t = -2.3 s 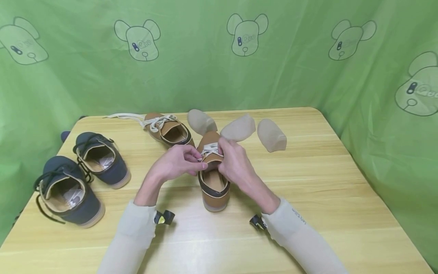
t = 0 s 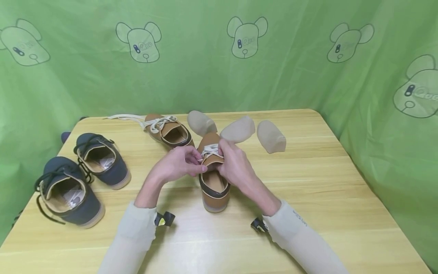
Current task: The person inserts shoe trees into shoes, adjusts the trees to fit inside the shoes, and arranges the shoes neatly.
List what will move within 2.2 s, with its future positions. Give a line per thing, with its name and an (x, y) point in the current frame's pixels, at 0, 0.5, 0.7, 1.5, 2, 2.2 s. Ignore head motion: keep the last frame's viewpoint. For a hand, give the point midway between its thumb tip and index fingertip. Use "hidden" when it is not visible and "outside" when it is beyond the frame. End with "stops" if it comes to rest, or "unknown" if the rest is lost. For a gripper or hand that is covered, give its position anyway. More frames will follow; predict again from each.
brown shoe with white laces: (214, 174) (214, 174) (214, 174) (223, 167) (273, 133) (295, 116)
left hand: (215, 165) (215, 165) (214, 165) (221, 153) (269, 120) (292, 103)
right hand: (230, 160) (232, 160) (233, 160) (250, 157) (301, 126) (325, 109)

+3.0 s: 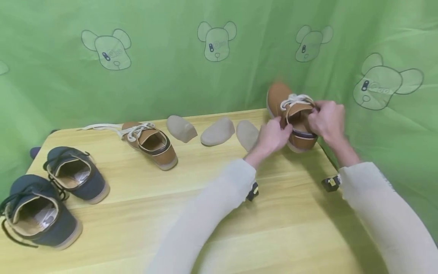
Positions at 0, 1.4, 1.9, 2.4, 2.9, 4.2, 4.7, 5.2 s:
brown shoe with white laces: (151, 145) (151, 145) (151, 145) (151, 145) (151, 145) (151, 144) (152, 143) (165, 158)

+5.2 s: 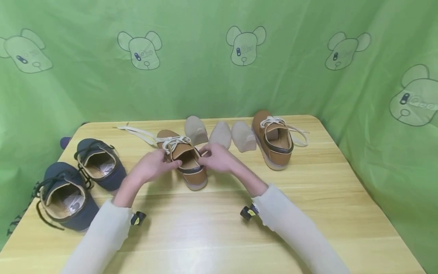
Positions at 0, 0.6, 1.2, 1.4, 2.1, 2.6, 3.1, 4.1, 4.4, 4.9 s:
brown shoe with white laces: (184, 158) (198, 175) stops
left hand: (186, 161) (200, 177) (205, 174) (205, 174) (203, 172) (202, 168) (205, 168) (203, 163) stops
right hand: (209, 158) (225, 181) (227, 187) (227, 187) (226, 186) (228, 176) (239, 148) (250, 131) (252, 122) (254, 132)

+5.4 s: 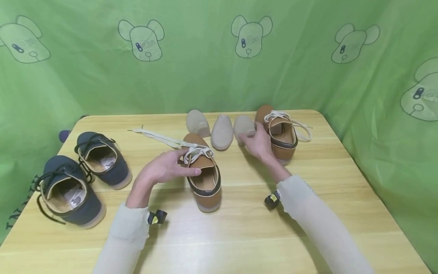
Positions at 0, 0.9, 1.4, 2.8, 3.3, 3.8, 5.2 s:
beige shoe tree: (244, 128) (242, 129) (241, 129) (243, 132) (243, 134) (244, 133) (234, 131)
right hand: (259, 128) (256, 133) (250, 133) (258, 137) (258, 137) (259, 136) (251, 132)

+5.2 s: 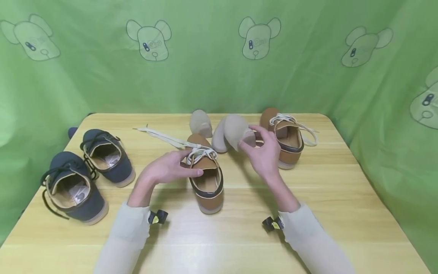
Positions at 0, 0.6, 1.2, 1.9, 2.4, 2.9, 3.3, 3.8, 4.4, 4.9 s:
beige shoe tree: (238, 132) (239, 134) (234, 140) (236, 143) (235, 149) (235, 154) (231, 166) (229, 174) (217, 174) (214, 173)
right hand: (255, 134) (257, 136) (254, 141) (257, 142) (256, 147) (257, 149) (258, 158) (256, 164) (238, 162) (231, 163)

